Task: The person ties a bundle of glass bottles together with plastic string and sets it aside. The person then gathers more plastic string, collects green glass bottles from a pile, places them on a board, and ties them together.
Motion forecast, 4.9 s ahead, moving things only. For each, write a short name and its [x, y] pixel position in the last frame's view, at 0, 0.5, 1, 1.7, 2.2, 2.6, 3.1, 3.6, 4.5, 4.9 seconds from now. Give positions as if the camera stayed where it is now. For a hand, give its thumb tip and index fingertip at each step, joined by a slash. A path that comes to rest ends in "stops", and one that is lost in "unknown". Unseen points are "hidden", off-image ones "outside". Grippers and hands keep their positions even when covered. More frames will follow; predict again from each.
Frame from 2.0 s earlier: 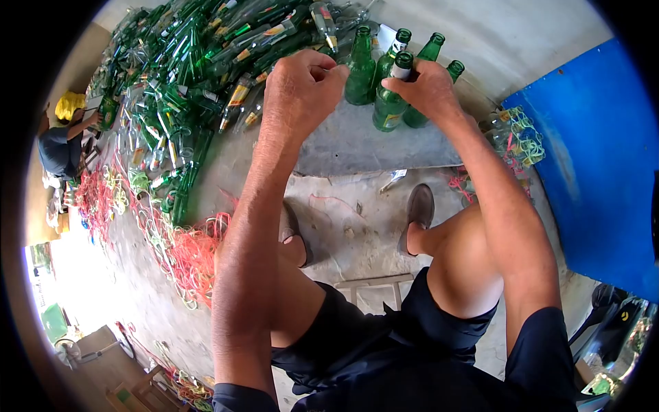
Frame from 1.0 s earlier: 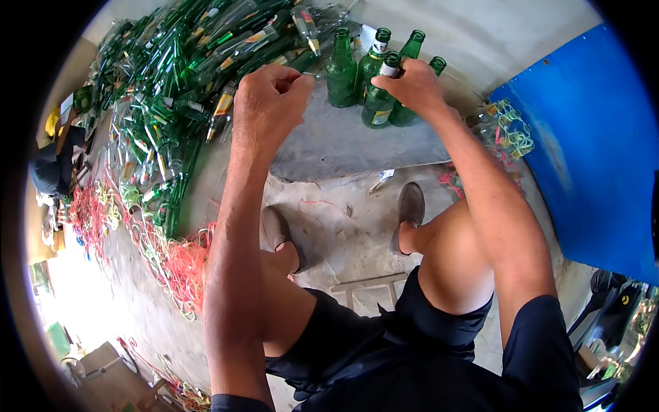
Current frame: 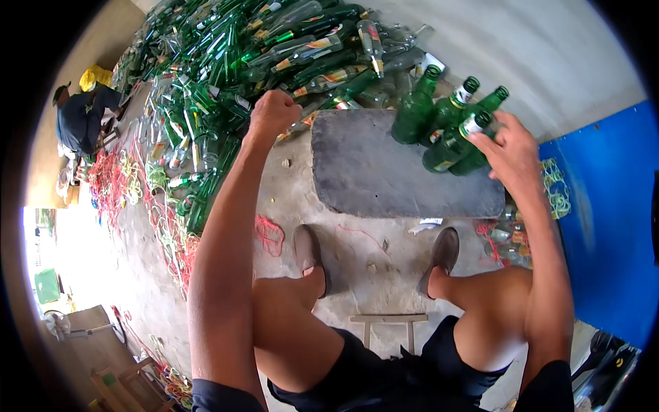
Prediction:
plain green glass bottle: [348, 90] [348, 90] [350, 87] [340, 86] [295, 89] [326, 116] [415, 152] [425, 152] [425, 149] [424, 146]
left hand: [296, 109]/[293, 108] [312, 111]/[310, 109] [325, 106]/[327, 109] [310, 94]/[312, 102] [256, 88]/[257, 99] [288, 74]/[279, 88] [417, 114]/[397, 111] [444, 122]/[424, 114] [455, 116]/[438, 108] [459, 122]/[439, 103]
right hand: [474, 135]/[492, 119] [515, 133]/[525, 105] [508, 114]/[514, 98] [513, 131]/[517, 116] [517, 137]/[521, 128] [527, 136]/[529, 135] [535, 146]/[536, 142] [545, 147]/[547, 142] [554, 152]/[556, 147] [549, 152]/[552, 148]

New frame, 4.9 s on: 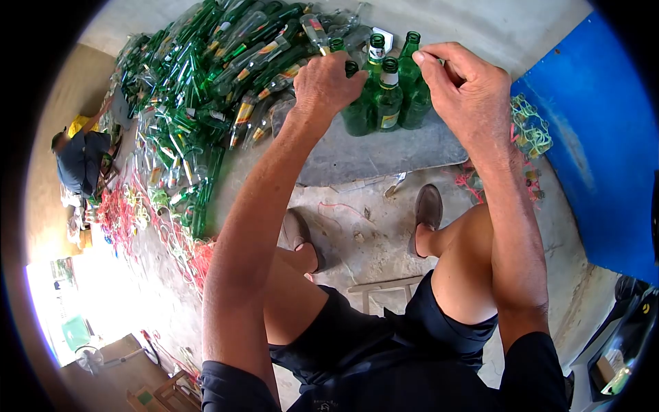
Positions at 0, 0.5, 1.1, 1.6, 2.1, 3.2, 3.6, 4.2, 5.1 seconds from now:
left hand: [364, 75]/[345, 66] [285, 116]/[268, 95] [308, 322]/[313, 322] [303, 305]/[307, 306] [294, 298]/[298, 300] [289, 341]/[293, 340] [236, 269]/[240, 267] [204, 200]/[196, 193] [222, 194]/[215, 190]
right hand: [418, 60]/[425, 56] [477, 56]/[477, 56] [486, 269]/[488, 274] [442, 250]/[445, 255] [432, 236]/[435, 240] [410, 244]/[412, 245] [427, 248]/[429, 248] [420, 243]/[423, 245] [414, 245]/[417, 246]

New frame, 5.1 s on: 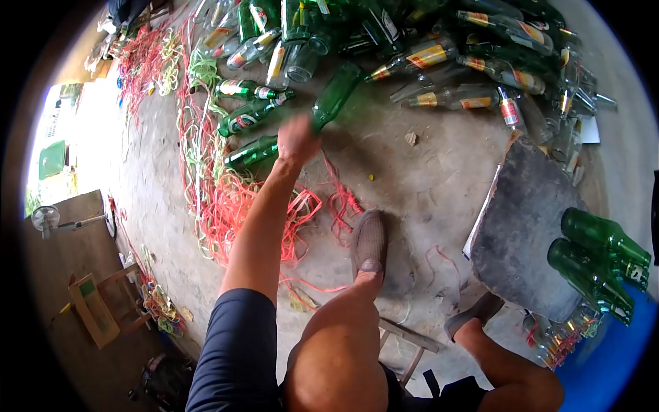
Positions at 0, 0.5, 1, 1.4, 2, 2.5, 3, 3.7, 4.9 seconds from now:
plain green glass bottle: [335, 95] [340, 102] [398, 123] [490, 274] [557, 407] outside [589, 381] [590, 358] [593, 355]
green glass bottle: [253, 153] [256, 168] [290, 207] [348, 268] [490, 394] outside outside [564, 407] [585, 386]
left hand: [316, 137]/[307, 123] [320, 141]/[310, 131] [346, 187]/[336, 168] [380, 330]/[373, 294] outside unknown
right hand: [484, 354]/[482, 352] [480, 364]/[479, 360] [505, 401]/[506, 394] outside [512, 411]/outside outside/[593, 406] [595, 367]/[603, 355] [592, 334]/[601, 328] [562, 330]/[581, 319]

